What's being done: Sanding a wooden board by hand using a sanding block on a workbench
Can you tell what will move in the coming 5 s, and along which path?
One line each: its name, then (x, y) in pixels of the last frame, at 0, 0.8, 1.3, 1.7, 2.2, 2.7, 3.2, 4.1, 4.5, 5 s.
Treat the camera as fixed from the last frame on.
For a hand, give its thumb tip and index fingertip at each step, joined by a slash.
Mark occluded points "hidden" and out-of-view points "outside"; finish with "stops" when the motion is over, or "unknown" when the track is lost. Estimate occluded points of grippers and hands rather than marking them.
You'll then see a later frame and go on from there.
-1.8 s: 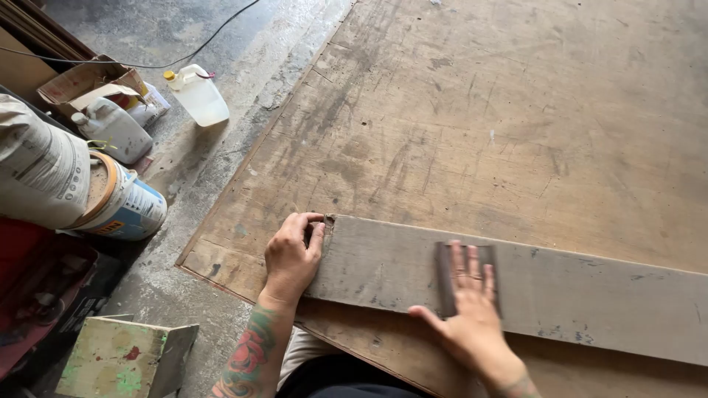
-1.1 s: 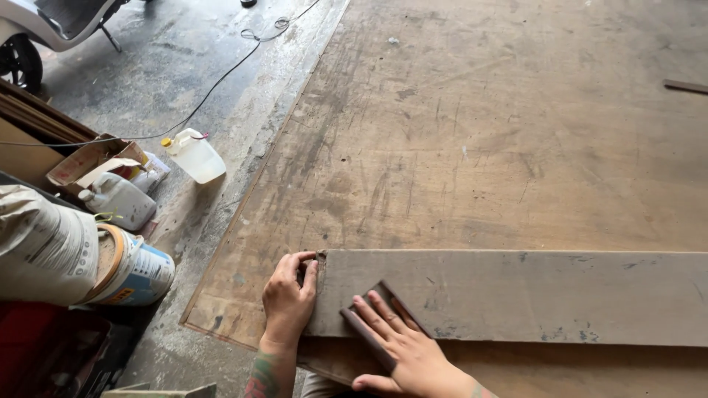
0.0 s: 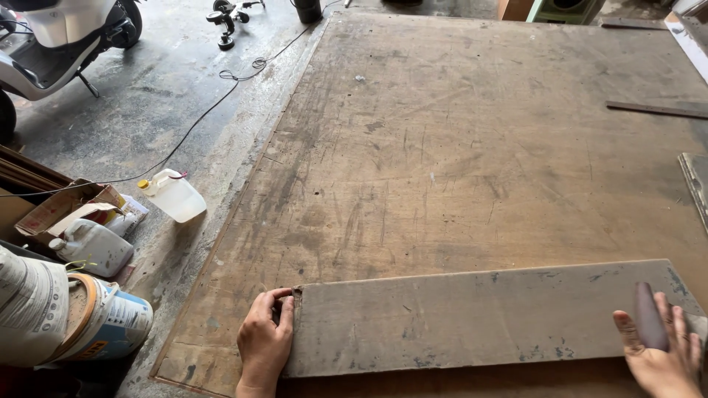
dark brown sandpaper block: (664, 320) (659, 266) (575, 272) (477, 287) (363, 299) (330, 320) (443, 307) (685, 313) (550, 315) (384, 322)
right hand: (621, 320)/(659, 297) (611, 261)/(662, 249) (525, 279)/(564, 249) (429, 312)/(465, 260) (318, 355)/(341, 283) (297, 389)/(304, 315) (408, 339)/(424, 283) (642, 306)/(694, 299) (498, 335)/(541, 285) (348, 385)/(363, 305)

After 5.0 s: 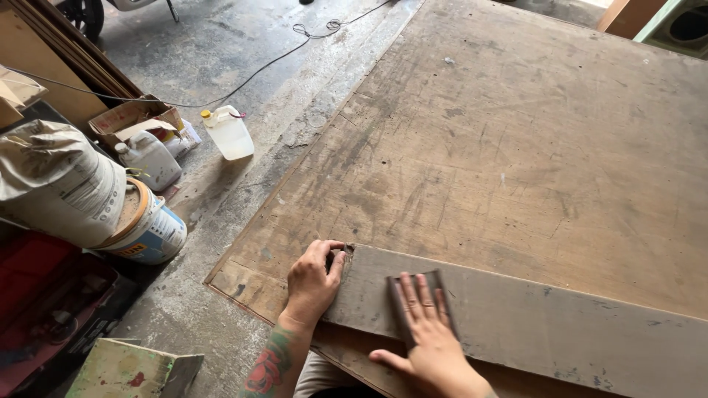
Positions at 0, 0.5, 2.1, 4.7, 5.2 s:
wide grey wooden board with a cracked end: (520, 325) (520, 322) (520, 336) (531, 336) (523, 335)
dark brown sandpaper block: (420, 304) (391, 323) outside hidden hidden
left hand: (341, 255)/(339, 248) (341, 256)/(340, 249) (345, 274)/(329, 256) (323, 287)/(328, 271) (339, 284)/(337, 274)
right hand: (372, 351)/(403, 283) (354, 387)/(363, 312) (683, 298)/outside unknown

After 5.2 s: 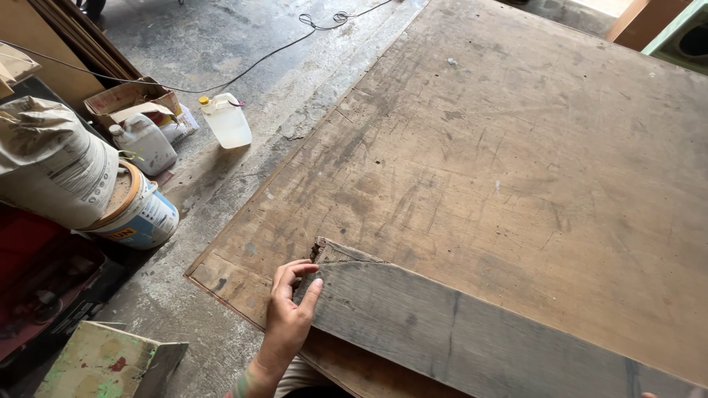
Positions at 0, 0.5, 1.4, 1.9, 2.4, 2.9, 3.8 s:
wide grey wooden board with a cracked end: (498, 347) (490, 345) (497, 352) (501, 355) (503, 361) (503, 365) (508, 363)
dark brown sandpaper block: hidden hidden (406, 288) (361, 288) (516, 340) outside (439, 316)

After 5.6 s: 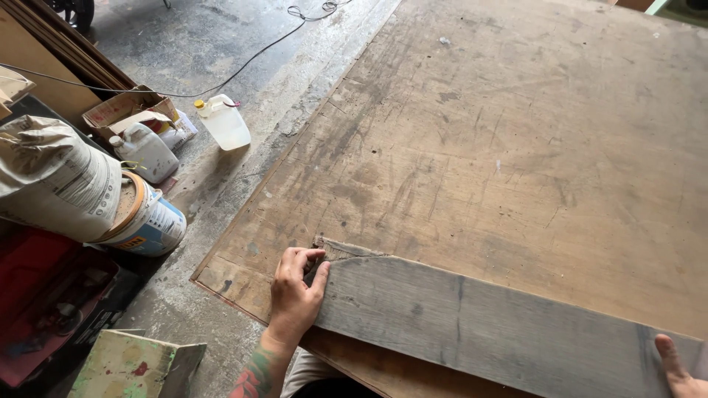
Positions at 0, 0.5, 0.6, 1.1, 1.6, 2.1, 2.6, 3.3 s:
dark brown sandpaper block: (701, 365) (592, 318) (542, 304) (368, 260) (404, 268) (632, 324) (668, 351) (374, 278)
left hand: (326, 265)/(322, 255) (323, 268)/(317, 258) (323, 268)/(317, 258) (306, 263)/(315, 249) (300, 266)/(310, 251) (296, 267)/(306, 254) (296, 268)/(306, 256) (307, 258)/(315, 251)
right hand: (663, 328)/(684, 374) (529, 321)/(584, 282) (479, 322)/(533, 272) (321, 316)/(343, 241) (358, 314)/(380, 250) (588, 316)/(624, 285) (611, 335)/(660, 317) (324, 343)/(347, 264)

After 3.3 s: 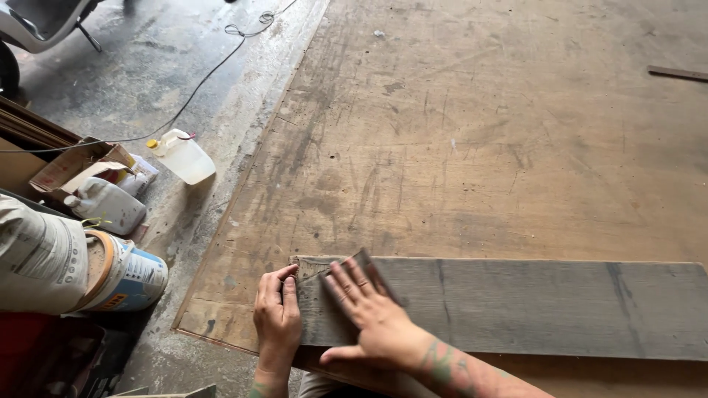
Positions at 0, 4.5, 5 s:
wide grey wooden board with a cracked end: (503, 306) (326, 100) (326, 100)
narrow grey wooden board: hidden (566, 188) (461, 286)
dark brown sandpaper block: (358, 284) (673, 244) (501, 267)
left hand: (288, 280)/(296, 270) (266, 212)/(256, 198) (283, 256)/(280, 239)
right hand: (323, 360)/(328, 276) (611, 267)/(655, 216) (472, 317)/(469, 247)

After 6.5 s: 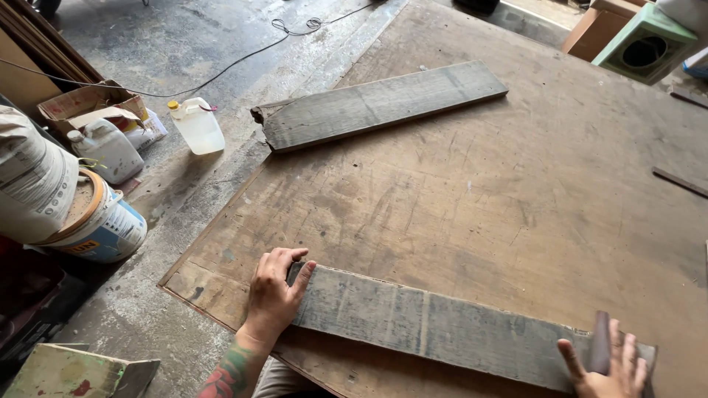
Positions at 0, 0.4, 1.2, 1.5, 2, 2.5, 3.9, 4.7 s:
dark brown sandpaper block: (617, 350) (499, 322) (309, 316) (415, 317) (602, 338) (606, 331) (396, 326) (612, 311)
left hand: (314, 265)/(303, 254) (314, 264)/(305, 253) (286, 258)/(289, 238) (314, 269)/(305, 252) (314, 267)/(304, 255) (314, 268)/(304, 257) (320, 271)/(309, 259) (316, 314)/(303, 284)
right hand: (566, 343)/(615, 324) (444, 347)/(490, 293) (272, 380)/(286, 295) (367, 356)/(396, 289) (562, 332)/(598, 310) (560, 324)/(605, 308) (353, 376)/(374, 308) (565, 297)/(602, 283)

